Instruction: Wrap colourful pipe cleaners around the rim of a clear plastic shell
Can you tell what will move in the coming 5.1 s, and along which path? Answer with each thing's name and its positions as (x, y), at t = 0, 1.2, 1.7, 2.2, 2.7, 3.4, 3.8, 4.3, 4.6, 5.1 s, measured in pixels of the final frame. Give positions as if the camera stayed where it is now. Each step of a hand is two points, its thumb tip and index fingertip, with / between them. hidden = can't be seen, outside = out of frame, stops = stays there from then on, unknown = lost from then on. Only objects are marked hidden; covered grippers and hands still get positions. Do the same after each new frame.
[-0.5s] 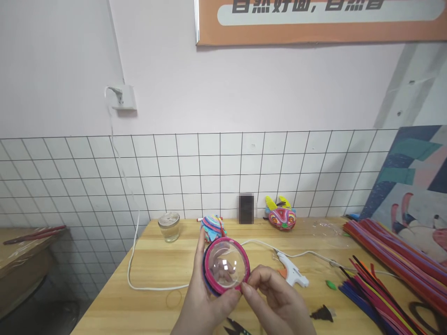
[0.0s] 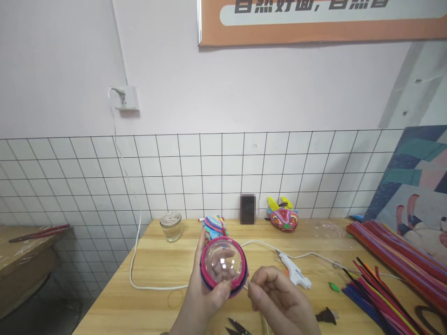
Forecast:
clear plastic shell wrapped with pipe cleaners: (223, 266) (248, 251) (248, 252) (247, 252) (249, 249) (239, 258) (235, 263) stops
left hand: (231, 275)/(204, 231) (210, 249)/(208, 247) (200, 244)/(207, 251) (213, 251)/(214, 269) (207, 250)/(203, 263) (230, 277)/(208, 230) (235, 285)/(208, 232) (233, 283)/(206, 232) (233, 294)/(211, 230) (231, 285)/(206, 231)

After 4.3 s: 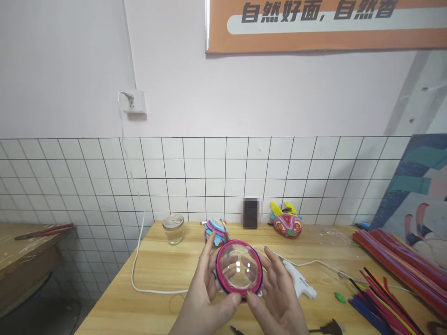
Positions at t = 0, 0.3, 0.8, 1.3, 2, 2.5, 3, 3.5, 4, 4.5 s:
clear plastic shell wrapped with pipe cleaners: (239, 269) (239, 271) (238, 270) (252, 259) (256, 254) (255, 253) (254, 253) (253, 253) (252, 254) (248, 258)
left hand: (240, 290)/(211, 236) (240, 301)/(217, 235) (238, 291)/(211, 235) (217, 257)/(222, 255) (221, 256)/(215, 267) (219, 257)/(208, 275) (218, 254)/(222, 266) (224, 259)/(215, 274) (224, 260)/(223, 270) (221, 255)/(220, 264)
right hand: (251, 284)/(265, 250) (252, 285)/(267, 252) (248, 286)/(263, 255) (274, 260)/(264, 243) (274, 254)/(265, 241) (275, 253)/(265, 243) (272, 254)/(262, 242) (270, 251)/(261, 242) (269, 253)/(261, 241) (259, 265)/(271, 242)

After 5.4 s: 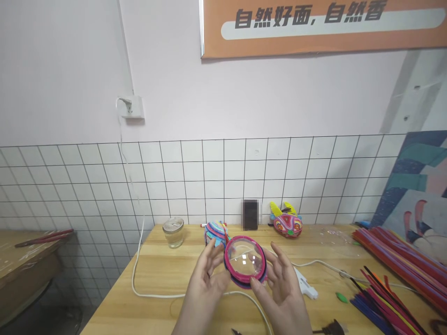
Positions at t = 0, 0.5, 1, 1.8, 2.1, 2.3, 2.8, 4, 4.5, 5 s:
clear plastic shell wrapped with pipe cleaners: (245, 261) (237, 269) (237, 268) (237, 267) (236, 266) (238, 266) (238, 268) (232, 273) (204, 264) (213, 265)
left hand: (224, 266)/(215, 240) (237, 285)/(214, 240) (234, 280)/(210, 241) (237, 279)/(212, 241) (233, 272)/(212, 241) (235, 274)/(214, 241) (241, 281)/(215, 242) (232, 282)/(204, 240) (191, 254)/(211, 243) (202, 250)/(222, 252)
right hand: (253, 270)/(271, 245) (246, 283)/(263, 253) (245, 284)/(262, 252) (248, 283)/(263, 251) (247, 281)/(262, 251) (248, 279)/(262, 250) (250, 281)/(263, 251) (246, 291)/(261, 258) unknown

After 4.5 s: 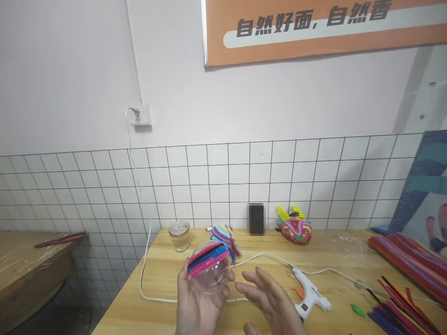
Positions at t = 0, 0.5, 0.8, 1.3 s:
clear plastic shell wrapped with pipe cleaners: (209, 268) (218, 270) (223, 272) (235, 272)
left hand: (197, 258)/(216, 248) (207, 255)/(227, 257) (213, 257)/(231, 261) (220, 259)/(236, 255)

